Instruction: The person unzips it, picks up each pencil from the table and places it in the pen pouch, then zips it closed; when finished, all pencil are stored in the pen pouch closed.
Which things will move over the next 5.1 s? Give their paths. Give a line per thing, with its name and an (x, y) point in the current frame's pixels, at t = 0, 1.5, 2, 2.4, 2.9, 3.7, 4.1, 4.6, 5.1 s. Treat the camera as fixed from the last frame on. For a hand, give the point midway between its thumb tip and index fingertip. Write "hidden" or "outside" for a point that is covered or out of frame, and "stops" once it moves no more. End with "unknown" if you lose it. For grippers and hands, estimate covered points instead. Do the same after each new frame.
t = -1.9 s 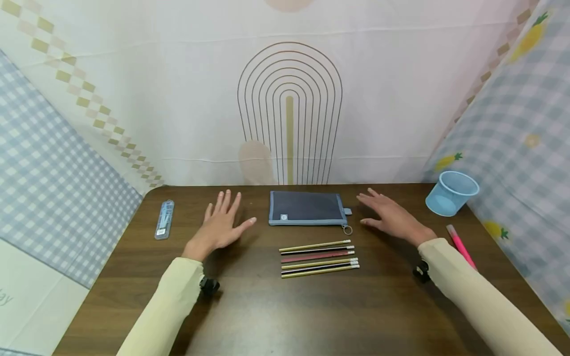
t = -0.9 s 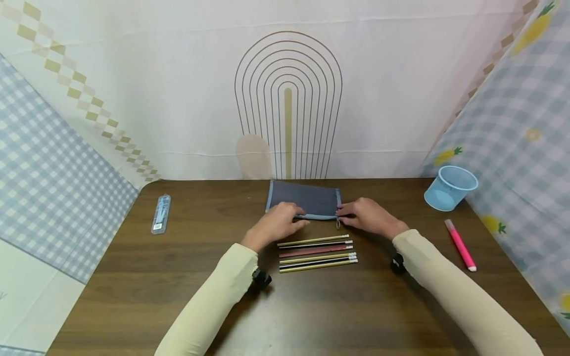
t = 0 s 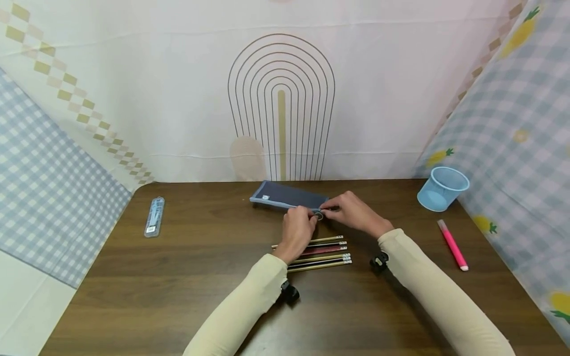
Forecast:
blue mesh pen pouch: (290, 198) (305, 199) (304, 200) (304, 199) (304, 203) stops
left hand: (319, 218) (262, 205) (257, 206) (272, 217) (274, 211) (280, 206) stops
right hand: (323, 212) (348, 211) (348, 211) (345, 210) (343, 212) (318, 234) (312, 240) (319, 231) (314, 241)

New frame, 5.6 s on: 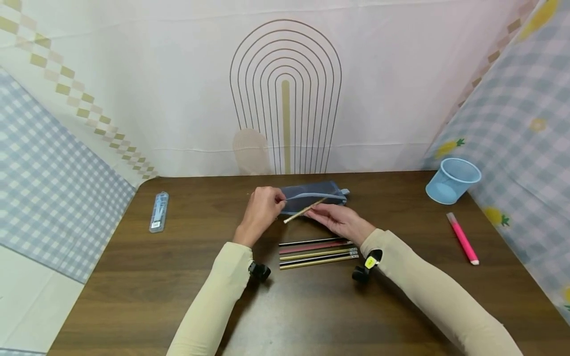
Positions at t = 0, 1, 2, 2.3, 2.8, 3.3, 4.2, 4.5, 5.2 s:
black pencil: (314, 241) (314, 241) (314, 241) (316, 245) (314, 244) (318, 231) (311, 215) (307, 209) (311, 201)
right hand: (312, 204) (311, 208) (322, 239) (320, 239) (317, 244) (322, 234) (320, 210) (317, 203) (314, 200)

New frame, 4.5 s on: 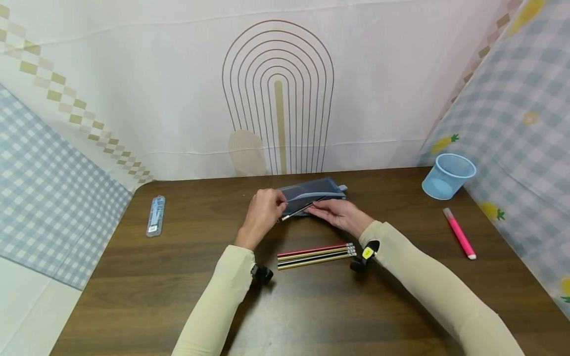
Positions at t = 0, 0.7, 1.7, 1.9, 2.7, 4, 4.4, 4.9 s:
red pencil: (315, 250) (315, 250) (315, 250) (314, 250) (318, 232) (306, 203) (308, 202) hidden
right hand: (314, 202) (312, 199) (317, 246) (319, 247) (323, 235) (311, 199) stops

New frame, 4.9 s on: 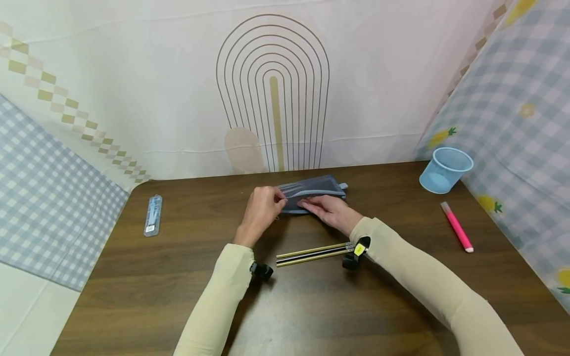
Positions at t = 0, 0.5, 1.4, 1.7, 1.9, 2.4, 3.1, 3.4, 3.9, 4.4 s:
yellow pencil: (314, 250) (314, 250) (314, 250) (315, 250) (314, 249) (312, 240) (315, 233) (310, 217) (303, 204) (305, 198)
right hand: (310, 198) (303, 214) (321, 246) (322, 247) (322, 247) (319, 238) (318, 230) (315, 214) (310, 201) (309, 201)

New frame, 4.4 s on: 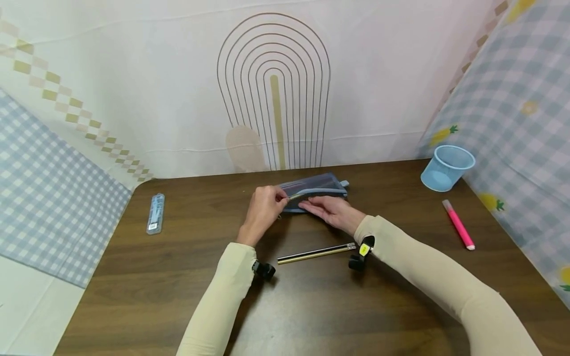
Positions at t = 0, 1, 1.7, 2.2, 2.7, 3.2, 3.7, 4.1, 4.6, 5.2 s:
black pencil: (316, 252) (316, 252) (315, 252) (313, 242) (321, 228) (310, 208) (306, 200) (306, 198) hidden hidden
right hand: (310, 199) (316, 244) (321, 250) (320, 242) (318, 224) (315, 202) (310, 197) (309, 198) (310, 200) (312, 248)

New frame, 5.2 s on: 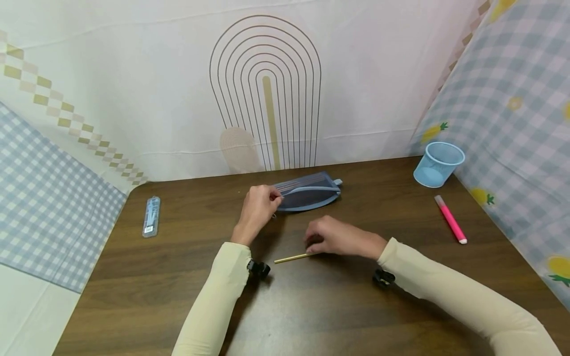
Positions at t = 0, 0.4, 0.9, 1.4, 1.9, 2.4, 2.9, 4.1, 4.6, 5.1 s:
yellow pencil: (311, 254) (312, 256) (312, 259) (308, 233) (302, 203) (302, 198) hidden hidden hidden hidden
left hand: (284, 198) (284, 197) (283, 197) (284, 197) (284, 198) (286, 198) (286, 200) (276, 208) stops
right hand: (307, 247) (313, 258) (313, 259) (307, 226) (311, 198) (309, 194) (311, 202) (306, 228) (288, 220) (278, 221)

